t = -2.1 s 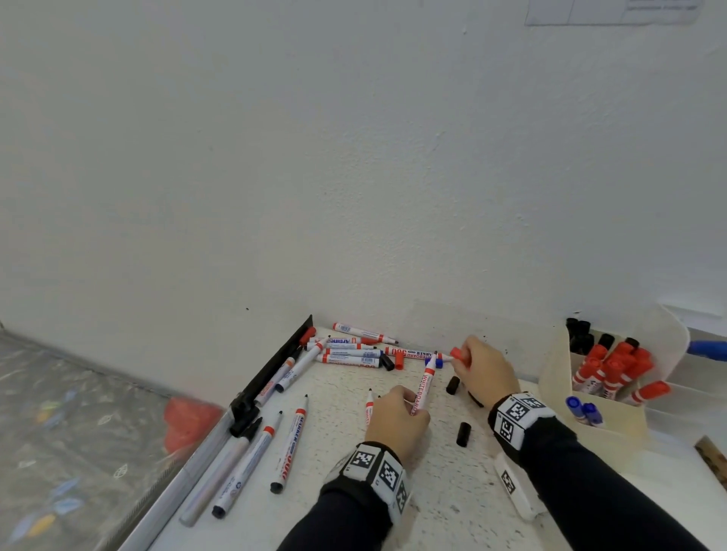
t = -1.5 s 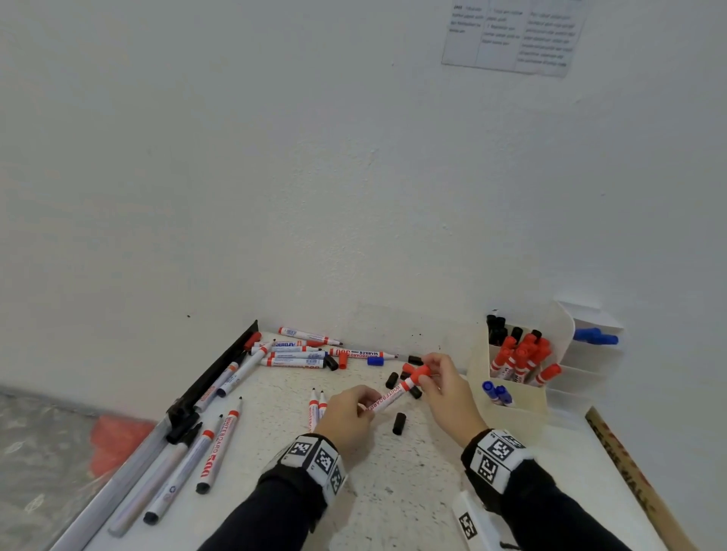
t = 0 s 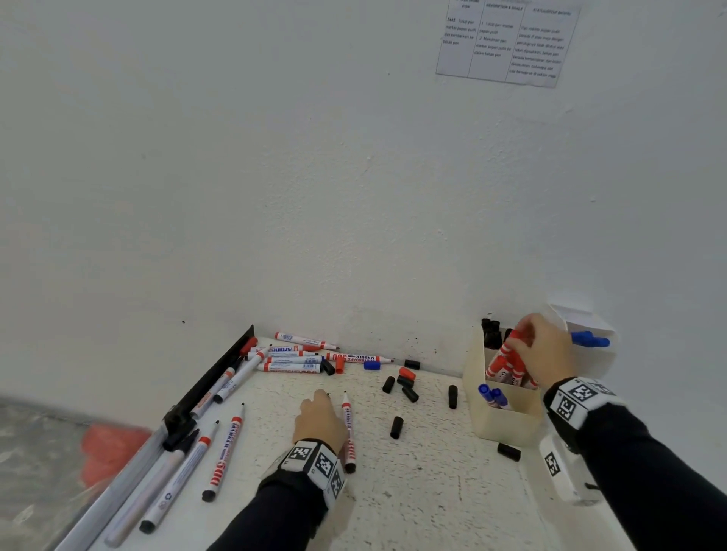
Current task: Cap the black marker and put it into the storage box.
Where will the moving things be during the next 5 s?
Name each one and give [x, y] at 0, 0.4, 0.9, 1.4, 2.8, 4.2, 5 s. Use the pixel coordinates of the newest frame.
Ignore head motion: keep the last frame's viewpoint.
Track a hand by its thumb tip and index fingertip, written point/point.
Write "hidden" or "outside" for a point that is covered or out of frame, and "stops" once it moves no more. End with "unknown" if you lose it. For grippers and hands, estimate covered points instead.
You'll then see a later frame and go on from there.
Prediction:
red marker cap: [513, 339] [493, 345] hidden hidden hidden hidden hidden
black whiteboard marker: hidden [345, 407] [350, 384] [360, 404] [377, 413] [525, 318] hidden
black marker cap: [396, 427] [396, 427] [398, 425] [405, 406] [396, 400] [537, 295] hidden
black whiteboard marker: [349, 433] [349, 433] [349, 433] [349, 433] [349, 433] [419, 417] [390, 390]
left hand: [337, 412]/[325, 395] [346, 390]/[329, 365] [348, 383]/[346, 364] [368, 401]/[369, 384] [392, 409]/[390, 408] [403, 451]/[394, 443] [367, 397]/[368, 401]
right hand: [511, 336]/[514, 330] [486, 336]/[483, 333] [403, 425]/[401, 418] [409, 413]/[407, 403] [393, 374]/[400, 405] [534, 295]/[533, 287] [485, 334]/[481, 340]

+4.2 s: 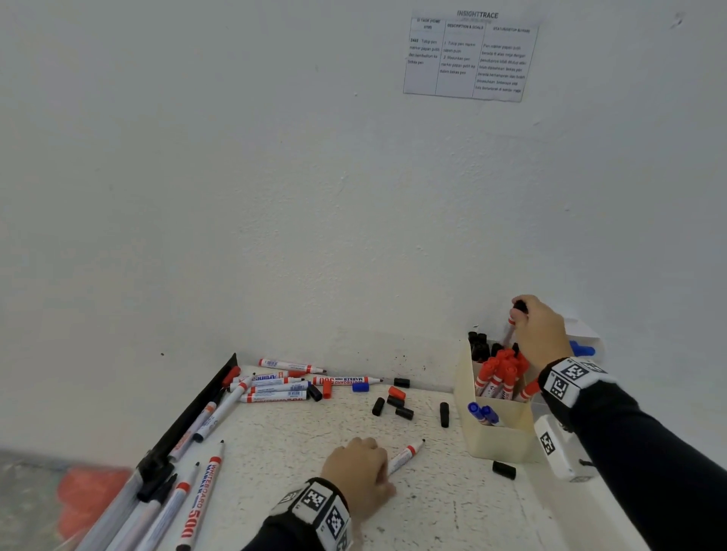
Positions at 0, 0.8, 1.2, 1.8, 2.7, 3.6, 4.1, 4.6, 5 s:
black whiteboard marker: [400, 460] [369, 427] [367, 430] [375, 452] [383, 452] [400, 460] [407, 442] [541, 370] [528, 355]
black marker cap: [504, 469] [504, 469] [496, 469] [424, 430] [404, 426] [437, 406] [443, 382] [567, 337] [551, 317]
black whiteboard marker: [202, 498] [202, 498] [202, 498] [202, 498] [202, 498] [202, 498] [277, 467] [340, 442] [361, 429]
left hand: [395, 481]/[385, 472] [355, 424]/[357, 428] [360, 428]/[361, 431] [368, 442]/[376, 437] [390, 431]/[385, 464] [333, 443]/[328, 417] [234, 479]/[227, 454] [341, 441]/[339, 425] [363, 427]/[361, 417]
right hand: [517, 307]/[516, 299] [471, 351]/[467, 358] [496, 477]/[488, 471] [420, 431]/[409, 412] [400, 401]/[398, 420] [422, 398]/[425, 413] [432, 376]/[429, 374] [568, 332]/[557, 327] [545, 317]/[538, 303]

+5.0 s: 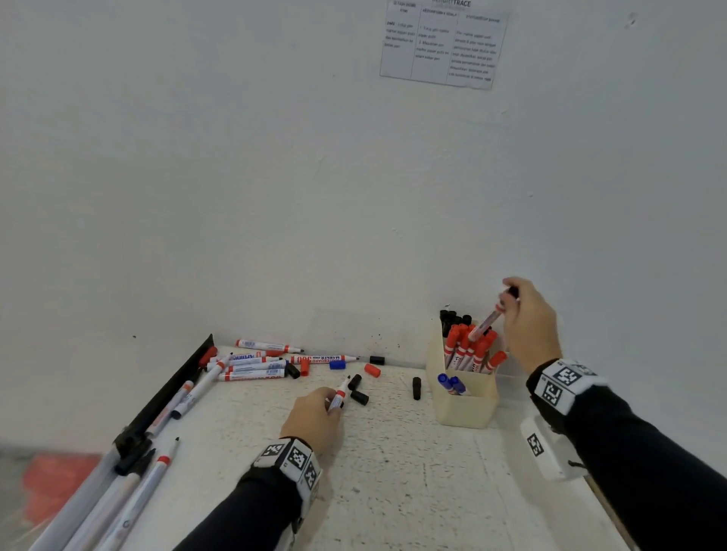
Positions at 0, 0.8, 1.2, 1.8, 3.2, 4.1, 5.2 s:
black whiteboard marker: [337, 399] [336, 400] [336, 399] [327, 396] [343, 406] [357, 403] [351, 402]
left hand: [339, 399]/[338, 390] [337, 402]/[336, 393] [337, 403]/[335, 395] [330, 395]/[323, 384] [335, 401]/[345, 391] [358, 397]/[358, 423] [353, 393]/[354, 424]
right hand: [507, 292]/[501, 281] [459, 311]/[465, 327] [445, 316]/[463, 308] [451, 319]/[453, 319] [371, 398]/[357, 392] [364, 370]/[370, 398] [358, 374]/[354, 400]

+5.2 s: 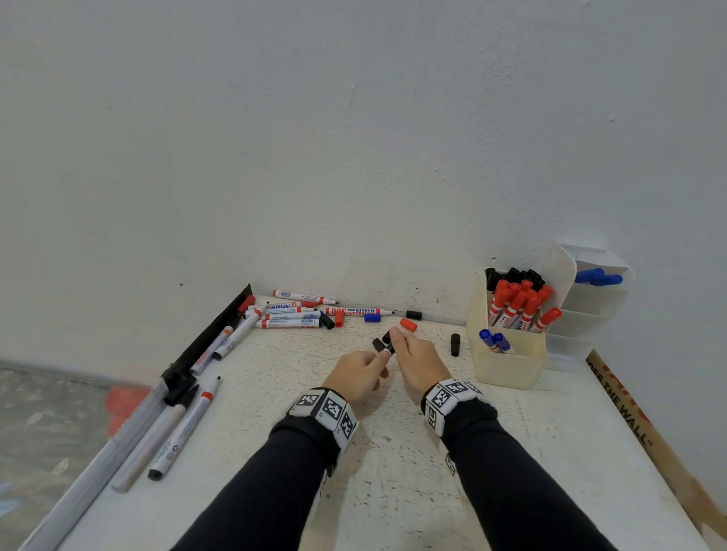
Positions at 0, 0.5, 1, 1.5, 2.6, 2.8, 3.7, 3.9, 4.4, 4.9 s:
black whiteboard marker: [384, 353] [363, 384] [361, 384] [383, 364] [511, 240] [517, 268] hidden hidden hidden hidden
black marker cap: [391, 347] [393, 349] [392, 349] [418, 341] [536, 209] [526, 245] hidden hidden hidden hidden
black whiteboard marker: [184, 431] [184, 431] [227, 398] [265, 369] [349, 342] [352, 345] [355, 346] [354, 345] [344, 333] [356, 345]
black marker cap: [378, 345] [378, 345] [378, 345] [378, 345] [378, 345] [378, 345] [378, 345] [378, 345] [379, 346] [389, 333]
left hand: [387, 345]/[388, 374] [337, 352]/[341, 347] [219, 400]/[225, 378] [266, 370]/[265, 359] [353, 342]/[348, 331] [355, 346]/[349, 337] [358, 346]/[353, 338] [355, 345]/[350, 336] [347, 342]/[341, 318] [344, 346]/[353, 334]
right hand: [392, 325]/[388, 352] [395, 328]/[393, 357] [393, 328]/[389, 356] [424, 321]/[412, 343] [538, 207]/[533, 203] [528, 239]/[525, 235] [482, 279]/[493, 268] [479, 276]/[495, 271] [376, 333]/[371, 327] [383, 330]/[376, 324]

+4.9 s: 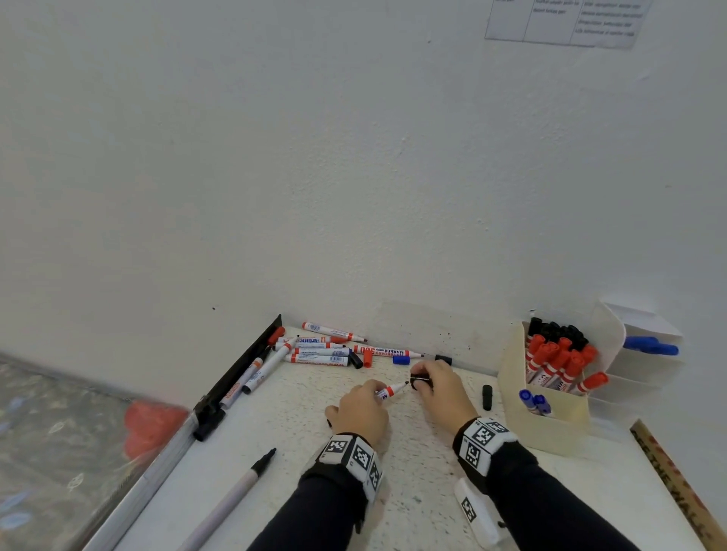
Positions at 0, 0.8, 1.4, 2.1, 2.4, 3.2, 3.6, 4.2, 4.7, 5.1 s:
black whiteboard marker: [387, 392] [396, 398] [412, 393] [424, 417] [416, 416] [564, 316] hidden hidden hidden hidden
black marker cap: [420, 381] [417, 388] [418, 382] [453, 382] [447, 374] [590, 300] [544, 323] hidden hidden hidden
plain grey marker with black tip: [227, 503] hidden hidden hidden outside [415, 392] [424, 372] [419, 370] [413, 363] [428, 362]
long black marker cap: [487, 398] [487, 398] [487, 398] [487, 398] [487, 398] [487, 398] [487, 398] [487, 398] [489, 390] [477, 383]
left hand: [375, 392]/[384, 378] [402, 396]/[404, 391] [413, 386]/[413, 414] [379, 389]/[373, 384] [331, 515]/[287, 487] [401, 390]/[393, 399] [409, 382]/[400, 374] [404, 375]/[399, 371] [412, 372]/[402, 371] [413, 368]/[408, 380]
right hand: [416, 378]/[408, 371] [420, 384]/[410, 380] [414, 360]/[415, 384] [454, 357]/[449, 380] [447, 356]/[444, 374] [595, 301]/[581, 301] [550, 308]/[546, 307] [495, 303]/[489, 301] [466, 408]/[480, 396] [467, 382]/[470, 379]

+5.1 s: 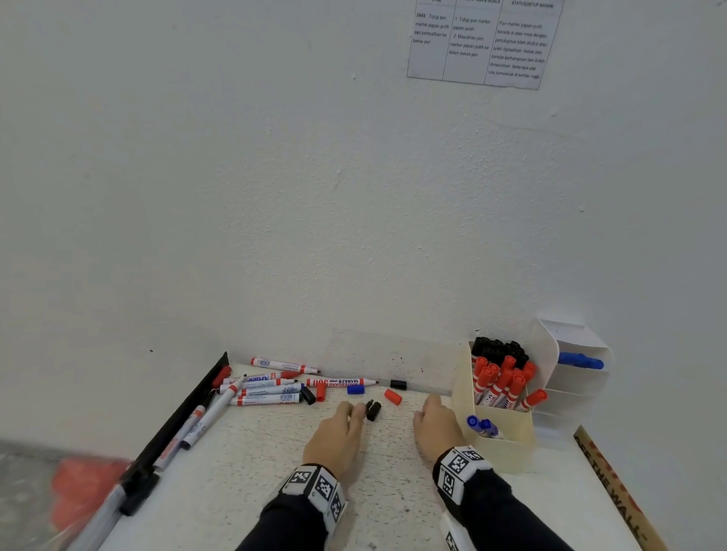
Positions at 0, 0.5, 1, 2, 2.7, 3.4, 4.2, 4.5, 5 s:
plain grey marker with black tip: [365, 412] [366, 420] [367, 428] [378, 427] [329, 420] [341, 441] [542, 349] [591, 373] [551, 386]
long black marker cap: [428, 409] [410, 402] [385, 414] [391, 415] [360, 404] [370, 421] [572, 320] [620, 361] [562, 385]
black cap with clip: [139, 494] [139, 494] [139, 494] [139, 494] [131, 498] [216, 465] [301, 432] [323, 433] [286, 429]
blue capped marker: [590, 364] [590, 364] [590, 364] [590, 364] [590, 364] [590, 364] [590, 364] [590, 364] [609, 367]
left hand: [363, 402]/[360, 413] [365, 401]/[368, 431] [372, 425]/[381, 417] [377, 413]/[382, 436] [192, 460]/[178, 439] [181, 459]/[180, 439] [303, 433]/[304, 415] [322, 436]/[327, 419] [291, 433]/[290, 416]
right hand: [419, 409]/[423, 404] [397, 398]/[397, 397] [390, 410]/[378, 402] [393, 383]/[389, 409] [362, 382]/[358, 407] [371, 400]/[374, 426] [573, 311]/[566, 306] [620, 358]/[614, 351] [564, 388]/[565, 382]

